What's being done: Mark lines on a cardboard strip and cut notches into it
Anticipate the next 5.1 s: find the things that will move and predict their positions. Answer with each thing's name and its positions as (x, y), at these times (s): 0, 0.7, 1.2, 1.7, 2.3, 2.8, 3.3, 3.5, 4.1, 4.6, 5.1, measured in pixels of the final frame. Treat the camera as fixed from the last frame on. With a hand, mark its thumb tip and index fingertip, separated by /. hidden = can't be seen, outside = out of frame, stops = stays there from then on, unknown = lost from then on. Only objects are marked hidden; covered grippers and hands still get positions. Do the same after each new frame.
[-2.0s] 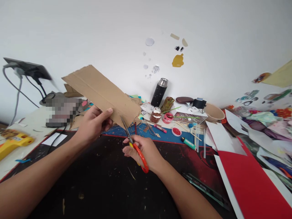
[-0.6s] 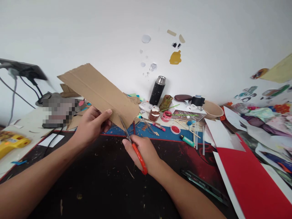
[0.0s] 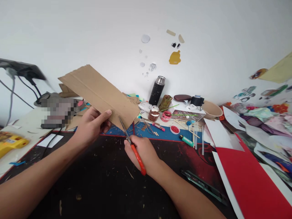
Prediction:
brown cardboard strip: (101, 96) (100, 93) (96, 89) (99, 92) (101, 95) (102, 96) (100, 94) stops
right hand: (123, 142)/(133, 150) (115, 148)/(124, 150) (112, 149)/(121, 150) (114, 146)/(123, 150) (120, 144)/(132, 151) (122, 143)/(132, 151) (114, 148)/(123, 150) (112, 151)/(122, 151) (109, 157)/(121, 148) (111, 152)/(121, 147) (115, 147)/(121, 151)

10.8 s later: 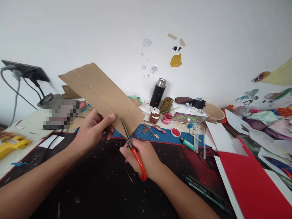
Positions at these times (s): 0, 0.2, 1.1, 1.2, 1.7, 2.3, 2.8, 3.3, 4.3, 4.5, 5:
right hand: (119, 150)/(125, 153) (115, 152)/(123, 154) (115, 153)/(123, 154) (114, 154)/(123, 154) (116, 152)/(124, 153) (122, 147)/(130, 154) (124, 147)/(128, 154) (112, 155)/(122, 154) (112, 158)/(121, 150) (114, 154)/(122, 151) (114, 153)/(122, 153)

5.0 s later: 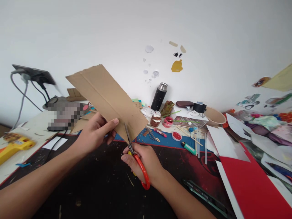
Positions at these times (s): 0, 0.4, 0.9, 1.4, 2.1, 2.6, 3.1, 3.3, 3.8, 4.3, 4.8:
brown cardboard strip: (108, 102) (110, 105) (110, 106) (111, 107) (112, 108) (111, 107) (110, 105) (109, 105) (110, 107) (110, 106) (109, 104)
right hand: (116, 156)/(123, 156) (118, 154)/(124, 158) (122, 151)/(128, 156) (125, 149)/(132, 158) (126, 150)/(132, 158) (121, 152)/(126, 157) (114, 160)/(124, 156) (114, 160)/(123, 155) (119, 154)/(127, 157) (120, 153)/(126, 158) (111, 165)/(123, 157)

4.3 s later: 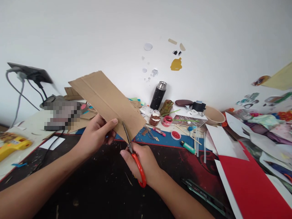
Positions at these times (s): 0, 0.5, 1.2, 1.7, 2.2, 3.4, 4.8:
right hand: (119, 153)/(125, 158) (109, 164)/(121, 156) (113, 157)/(120, 157) (114, 156)/(121, 158) (116, 156)/(124, 157) (124, 150)/(130, 158) (111, 161)/(121, 154)

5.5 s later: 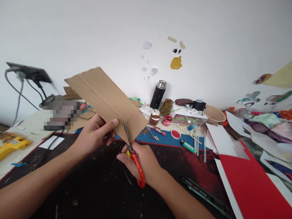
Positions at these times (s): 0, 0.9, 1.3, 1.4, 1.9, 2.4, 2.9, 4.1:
brown cardboard strip: (107, 103) (110, 107) (112, 108) (111, 108) (109, 107) (109, 107) (108, 106) (108, 105)
right hand: (113, 158)/(122, 154) (123, 149)/(129, 157) (123, 150)/(128, 156) (124, 150)/(128, 156) (123, 150)/(126, 157) (124, 150)/(127, 157) (118, 155)/(122, 158) (111, 160)/(122, 159)

